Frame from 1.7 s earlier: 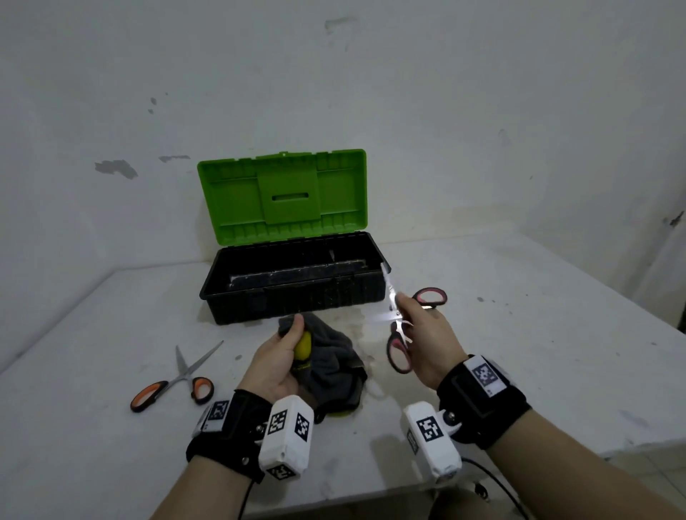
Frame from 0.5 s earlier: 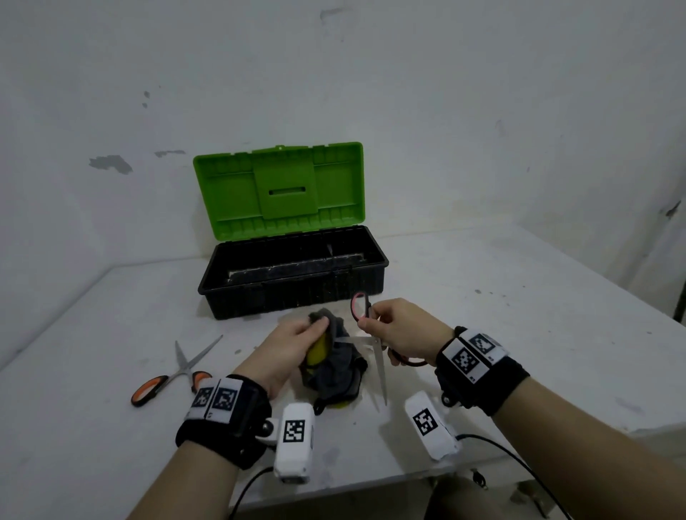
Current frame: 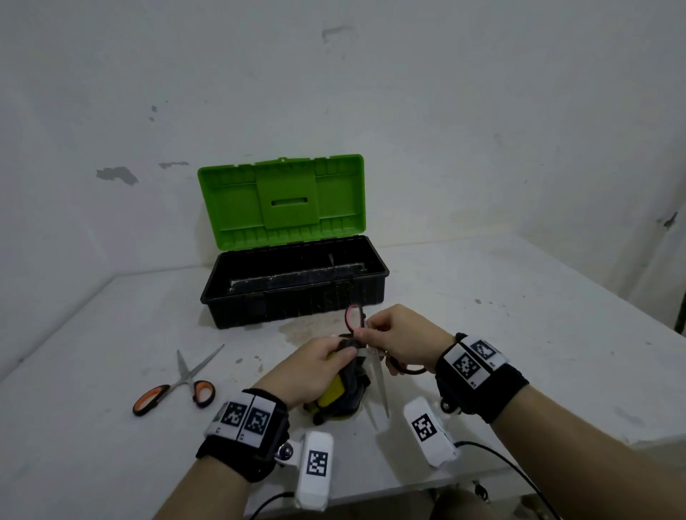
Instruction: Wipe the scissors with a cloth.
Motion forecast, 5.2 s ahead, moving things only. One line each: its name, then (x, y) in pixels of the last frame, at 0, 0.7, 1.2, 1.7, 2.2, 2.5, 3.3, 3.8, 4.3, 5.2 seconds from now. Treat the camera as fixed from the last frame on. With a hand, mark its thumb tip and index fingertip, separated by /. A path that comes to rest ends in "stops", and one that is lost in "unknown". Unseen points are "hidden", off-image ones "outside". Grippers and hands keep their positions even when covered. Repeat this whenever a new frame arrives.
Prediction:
red-and-black-handled scissors: (372, 351) (369, 345) (364, 349) (362, 345) (383, 339) (374, 345) (373, 328) (380, 325) (370, 328) (391, 331)
grey and yellow cloth: (342, 384) (338, 379) (341, 389) (344, 387) (327, 378) (335, 389) (339, 365) (328, 364) (336, 373) (324, 379)
left hand: (357, 346)/(363, 360) (341, 331)/(351, 345) (363, 343)/(355, 365) (365, 343)/(363, 358) (321, 321)/(331, 335) (353, 341)/(357, 344) (335, 308)/(333, 304) (307, 300)/(313, 301) (347, 313)/(350, 315) (317, 332)/(323, 333)
right hand: (355, 328)/(373, 348) (360, 327)/(382, 346) (355, 331)/(378, 351) (356, 331)/(377, 350) (375, 326)/(399, 343) (365, 331)/(387, 349) (372, 313)/(382, 338) (378, 309)/(389, 334) (365, 311)/(383, 335) (386, 315)/(406, 336)

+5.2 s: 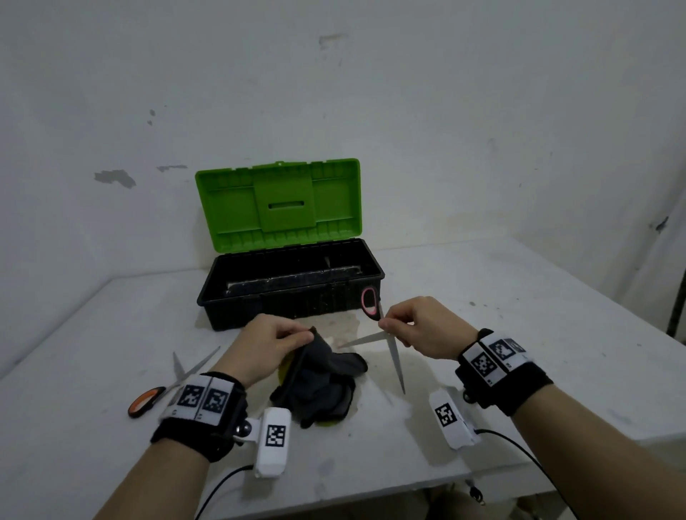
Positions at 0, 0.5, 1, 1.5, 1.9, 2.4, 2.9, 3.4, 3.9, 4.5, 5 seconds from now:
red-and-black-handled scissors: (386, 332) (376, 329) (364, 334) (377, 332) (374, 332) (361, 330) (393, 304) (365, 334) (371, 343) (368, 331) (354, 328)
grey and yellow cloth: (319, 380) (322, 371) (336, 378) (321, 367) (322, 365) (339, 374) (313, 367) (316, 375) (316, 375) (329, 369) (335, 372)
left hand: (312, 334)/(318, 334) (320, 314)/(325, 313) (361, 339)/(363, 338) (315, 308)/(316, 307) (321, 305)/(321, 305) (359, 337)/(360, 331) (294, 314)/(297, 314) (304, 330)/(310, 326) (302, 326)/(308, 326) (324, 323)/(327, 320) (350, 326)/(348, 322)
right hand: (381, 317)/(400, 337) (370, 312)/(390, 334) (361, 321)/(377, 343) (376, 318)/(382, 340) (371, 317)/(381, 340) (358, 318)/(363, 339) (398, 304)/(397, 312) (375, 339)/(374, 344) (368, 335)/(377, 331) (366, 319)/(376, 338) (357, 320)/(365, 339)

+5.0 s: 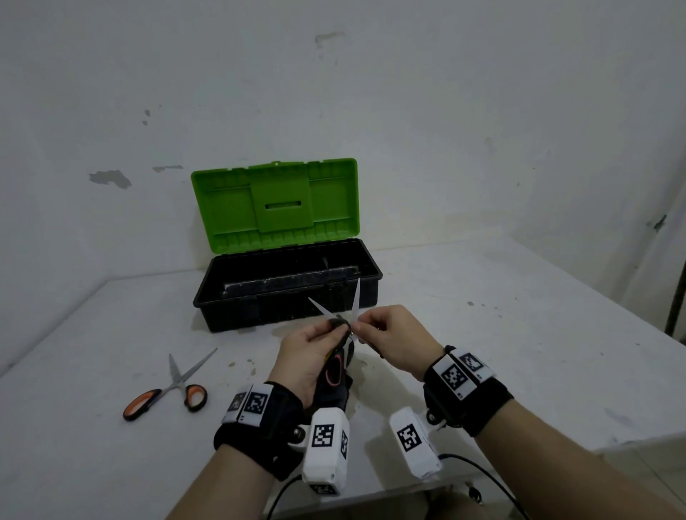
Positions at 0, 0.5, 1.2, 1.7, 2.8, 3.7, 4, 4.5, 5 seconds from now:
red-and-black-handled scissors: (350, 329) (353, 340) (358, 331) (355, 323) (353, 339) (351, 335) (365, 336) (369, 340) (377, 337)
grey and yellow cloth: (332, 374) (333, 363) (335, 363) (337, 362) (328, 348) (332, 356) (312, 358) (340, 381) (315, 361)
left hand: (347, 327)/(345, 323) (332, 318)/(340, 319) (338, 325)/(349, 317) (353, 320)/(351, 316) (331, 307)/(329, 304) (343, 316)/(340, 312) (301, 309)/(296, 301) (362, 335)/(369, 329) (299, 311)/(300, 304)
right hand: (354, 321)/(362, 341) (357, 327)/(363, 345) (363, 319)/(367, 336) (358, 314)/(361, 332) (358, 324)/(365, 343) (357, 321)/(364, 342) (374, 327)/(375, 349) (367, 334)/(366, 350) (379, 328)/(381, 342)

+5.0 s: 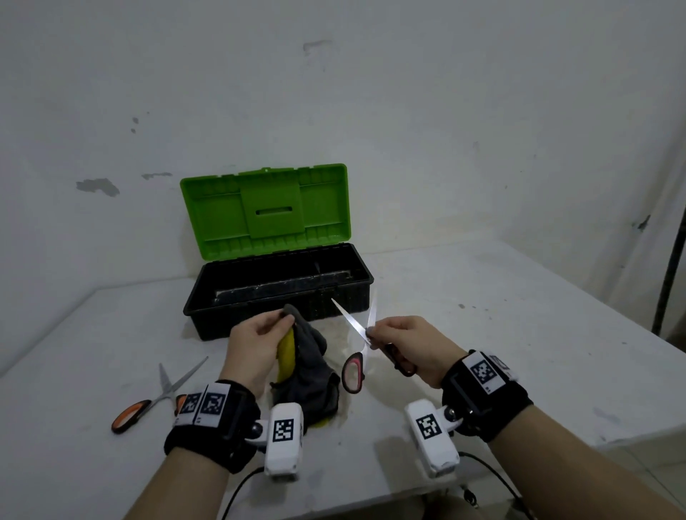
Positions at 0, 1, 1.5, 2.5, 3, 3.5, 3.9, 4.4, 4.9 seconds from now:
red-and-black-handled scissors: (368, 342) (351, 321) (370, 313) (349, 338) (352, 343) (360, 348) (349, 336) (349, 347) (346, 333)
grey and yellow cloth: (307, 368) (318, 384) (336, 377) (328, 365) (332, 368) (311, 360) (328, 364) (321, 358) (327, 360)
left hand: (290, 317)/(291, 310) (335, 346)/(334, 334) (351, 336)/(351, 332) (342, 329)/(346, 324) (341, 330)/(348, 329) (294, 307)/(297, 305) (335, 326)/(340, 322) (320, 320)/(320, 317) (334, 322)/(335, 316)
right hand: (369, 333)/(371, 347) (352, 333)/(348, 313) (383, 293)/(372, 302) (339, 314)/(332, 326) (345, 315)/(353, 341) (355, 319)/(350, 341) (345, 307)/(338, 326) (343, 319)/(340, 340) (344, 307)/(344, 333)

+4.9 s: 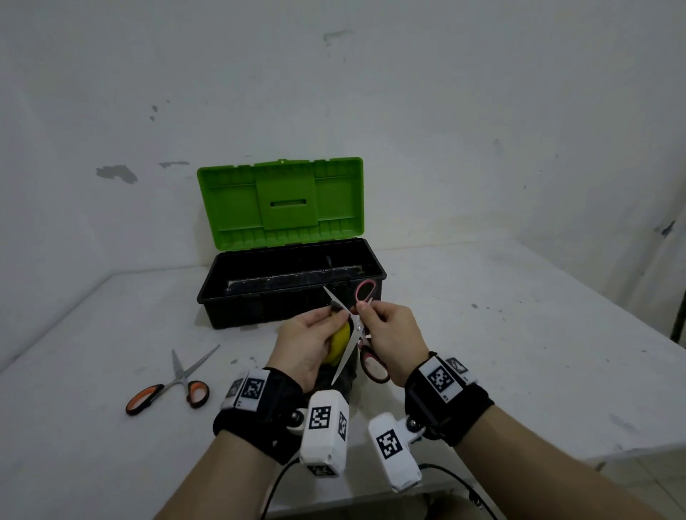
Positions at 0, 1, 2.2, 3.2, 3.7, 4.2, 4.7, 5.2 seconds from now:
red-and-black-handled scissors: (359, 328) (362, 325) (377, 336) (381, 300) (377, 320) (365, 330) (381, 313) (380, 310)
grey and yellow cloth: (339, 354) (342, 355) (324, 353) (327, 369) (325, 366) (340, 378) (333, 384) (337, 387)
left hand: (347, 316)/(348, 310) (359, 318)/(350, 311) (328, 306)/(328, 294) (331, 324)/(334, 315) (323, 313)/(323, 304) (361, 336)/(366, 334) (348, 334)/(356, 327) (361, 323)/(367, 321)
right hand: (358, 302)/(357, 327) (359, 297)/(355, 319) (373, 306)/(382, 336) (402, 299)/(406, 300) (394, 312)/(401, 313) (382, 321)/(372, 325) (409, 310)/(406, 304) (409, 312)/(407, 306)

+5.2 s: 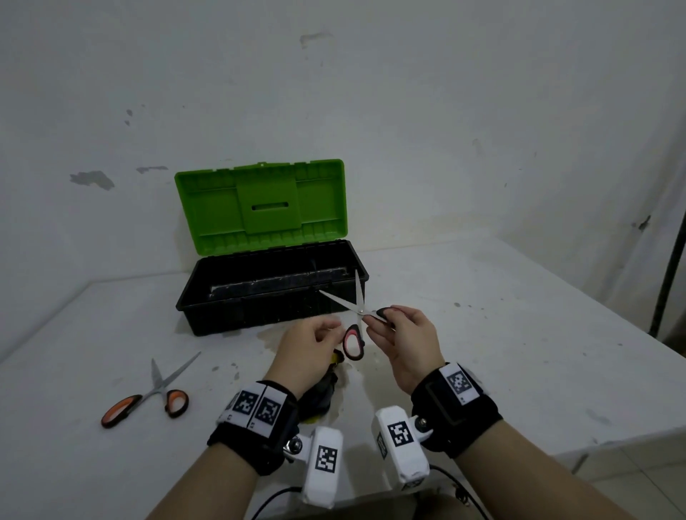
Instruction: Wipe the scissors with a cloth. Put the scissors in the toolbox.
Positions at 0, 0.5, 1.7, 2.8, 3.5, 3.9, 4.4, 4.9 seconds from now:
red-and-black-handled scissors: (360, 312) (347, 302) (307, 263) hidden hidden hidden hidden hidden
grey and yellow cloth: (320, 390) (313, 381) (313, 381) (313, 381) (313, 381) (276, 355) (102, 345) (177, 339)
orange-and-black-handled scissors: (159, 388) (159, 388) (159, 388) (159, 388) (159, 388) (159, 388) (149, 391) (233, 368)
left hand: (340, 326)/(347, 323) (340, 324)/(342, 318) (194, 281)/(187, 279) (189, 300)/(189, 296) (250, 332)/(249, 322) (257, 354)/(252, 343) (80, 348)/(74, 348) (151, 325)/(156, 333)
right hand: (388, 313)/(387, 307) (362, 316)/(379, 308) (302, 271)/(326, 283) (256, 294)/(257, 291) (277, 292)/(279, 299) (315, 324)/(315, 328) (152, 415)/(190, 399) (257, 349)/(255, 351)

